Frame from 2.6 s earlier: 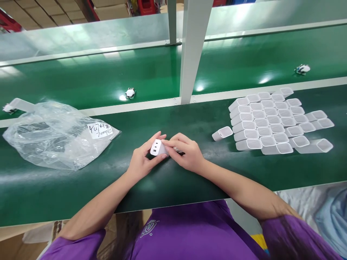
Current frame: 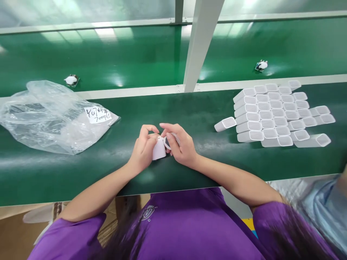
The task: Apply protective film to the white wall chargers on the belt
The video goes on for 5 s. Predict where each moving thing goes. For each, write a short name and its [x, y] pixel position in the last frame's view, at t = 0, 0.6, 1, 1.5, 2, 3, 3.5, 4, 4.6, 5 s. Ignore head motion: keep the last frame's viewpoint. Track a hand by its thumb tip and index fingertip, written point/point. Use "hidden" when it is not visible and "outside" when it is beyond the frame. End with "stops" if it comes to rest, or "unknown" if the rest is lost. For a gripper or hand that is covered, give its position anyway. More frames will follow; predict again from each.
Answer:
white wall charger shell: [158, 149] [162, 153] [138, 111] [159, 67] [70, 74] stops
white wall charger shell: [225, 124] [225, 124] [225, 124] [225, 124] [225, 124] [140, 113] [144, 117] [160, 128] [162, 133] [165, 134]
small white tape roll: [170, 142] [172, 133] [174, 128] [167, 134] hidden hidden hidden [184, 146] [184, 145] [185, 143]
left hand: [158, 137]/[157, 134] [158, 137]/[158, 138] [143, 114]/[130, 100] [167, 71]/[151, 53] [228, 131]/[234, 113] [146, 119]/[142, 105] [149, 121]/[144, 107] [163, 129]/[164, 111] [168, 130]/[168, 123] [169, 138]/[170, 124]
right hand: [170, 136]/[158, 129] [166, 144]/[148, 139] [175, 122]/[168, 107] [166, 130]/[157, 113] [166, 132]/[158, 130] [151, 147]/[153, 149] [152, 145]/[153, 147] [170, 126]/[170, 127] [174, 127]/[168, 129] [176, 127]/[170, 128]

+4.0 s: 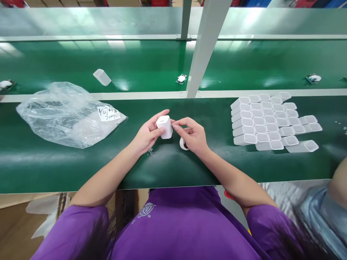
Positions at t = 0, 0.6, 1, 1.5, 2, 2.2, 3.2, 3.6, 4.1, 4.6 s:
white wall charger shell: [165, 126] [169, 129] [172, 130] [171, 128] [164, 123] [161, 122] [170, 129] [171, 132] stops
small white tape roll: [184, 143] [185, 142] [186, 140] [185, 140] [180, 149] [181, 154] [184, 132] [183, 132] [180, 134] hidden
left hand: [168, 126]/[169, 113] [171, 128]/[171, 123] [172, 136]/[173, 124] [174, 136]/[174, 123] [168, 126]/[167, 117] [165, 122]/[163, 112] [170, 125]/[171, 124] [172, 131]/[171, 130] [171, 135]/[170, 131] [170, 136]/[170, 133]
right hand: [174, 125]/[173, 127] [177, 126]/[172, 127] [178, 126]/[173, 127] [178, 127]/[171, 127] [171, 134]/[164, 122] [166, 141]/[161, 120] [177, 125]/[179, 125] [178, 126]/[176, 126] [178, 129]/[174, 128] [175, 133]/[170, 131]

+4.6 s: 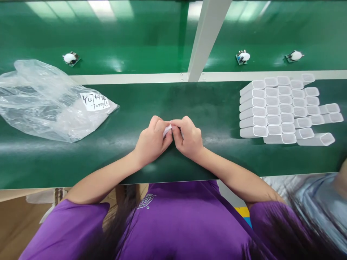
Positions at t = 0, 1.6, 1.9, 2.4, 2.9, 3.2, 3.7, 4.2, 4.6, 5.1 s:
white wall charger shell: [168, 131] [31, 62] stops
white wall charger shell: [254, 131] [254, 131] [254, 121] [166, 113] [163, 119] [148, 111] [157, 119] [159, 120] [164, 125] [168, 126]
small white tape roll: hidden hidden hidden [181, 124] [177, 132] [171, 138] [175, 135] [178, 132] [185, 125] [186, 124]
left hand: [169, 129]/[168, 125] [246, 137]/[260, 130] [255, 126]/[245, 124] [159, 106]/[158, 112] [163, 131]/[167, 107] [155, 122]/[147, 102] [158, 128]/[155, 111] [161, 131]/[157, 113] [171, 138]/[164, 119] [172, 138]/[167, 121]

